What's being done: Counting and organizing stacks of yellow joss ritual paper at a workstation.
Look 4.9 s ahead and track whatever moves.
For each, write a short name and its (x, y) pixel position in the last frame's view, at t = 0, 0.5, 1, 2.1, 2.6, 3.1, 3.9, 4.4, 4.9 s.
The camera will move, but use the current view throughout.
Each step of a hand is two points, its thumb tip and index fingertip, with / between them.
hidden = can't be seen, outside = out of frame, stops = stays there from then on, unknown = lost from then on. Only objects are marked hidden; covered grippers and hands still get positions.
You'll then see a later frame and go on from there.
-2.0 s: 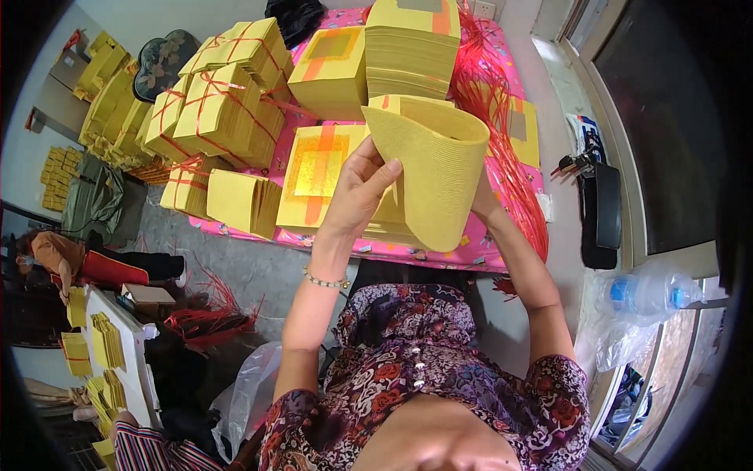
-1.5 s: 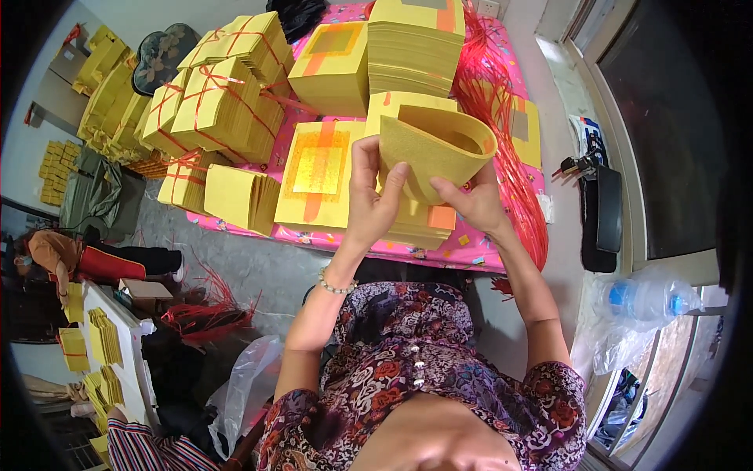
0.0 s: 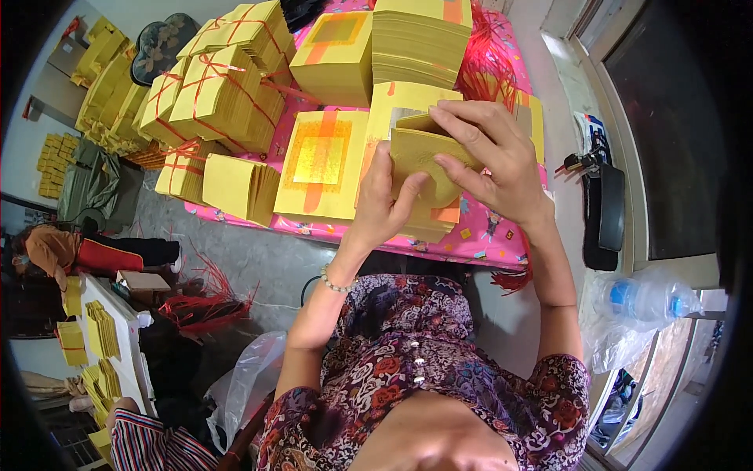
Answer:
sheaf of yellow joss paper: (428, 159) (433, 160) (431, 156) (435, 145) (446, 157) (450, 173) (480, 188) (485, 190) (485, 179)
left hand: (420, 175)/(407, 140) (424, 174)/(405, 145) (422, 165)/(410, 144) (426, 133)/(423, 115) (428, 161)/(420, 125) (425, 168)/(420, 137) (468, 174)/(467, 145) (470, 172)/(474, 149) (469, 167)/(469, 146)
right hand: (447, 156)/(441, 113) (449, 148)/(460, 127) (449, 134)/(461, 123) (448, 128)/(443, 114) (455, 161)/(458, 128) (484, 148)/(470, 140) (510, 183)/(497, 185) (503, 202)/(493, 205) (501, 223)/(490, 220)

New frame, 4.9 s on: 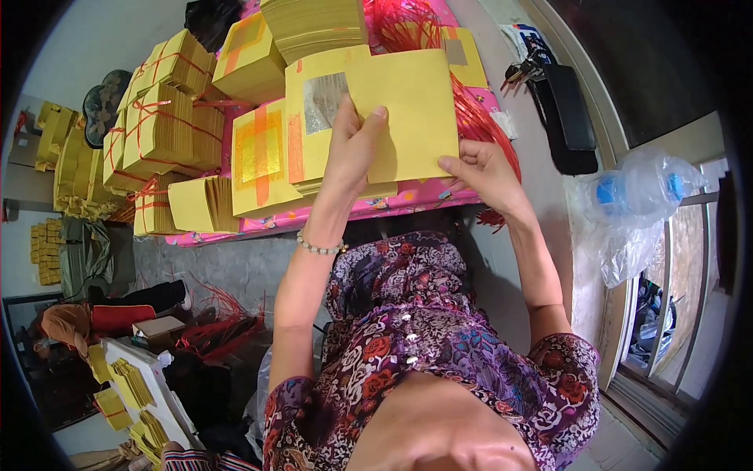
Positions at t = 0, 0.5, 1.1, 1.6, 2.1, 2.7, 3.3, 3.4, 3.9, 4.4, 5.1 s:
sheaf of yellow joss paper: (405, 114) (424, 139) (451, 123) (436, 145) (413, 118) stops
sheaf of yellow joss paper: (327, 106) (327, 106) (327, 106) (327, 106) (327, 106) (327, 108) (325, 106) (325, 105) (290, 91) (318, 109) (344, 120)
left hand: (388, 109)/(385, 89) (407, 130)/(403, 107) (373, 123)/(365, 99) (346, 181)/(334, 149) (347, 178)/(340, 152) (346, 176)/(343, 159) (350, 170)/(342, 146) (348, 162)/(343, 139) (262, 148)/(261, 138) (267, 150)/(265, 141) (311, 133)/(313, 115)
right hand: (444, 154)/(436, 156) (464, 128)/(456, 134) (481, 123)/(470, 128) (459, 143)/(472, 142) (396, 169)/(392, 137) (388, 158)/(390, 154) (380, 149)/(385, 143) (376, 145)/(381, 139) (398, 73)/(401, 41) (404, 69)/(388, 64) (363, 103)/(350, 90)

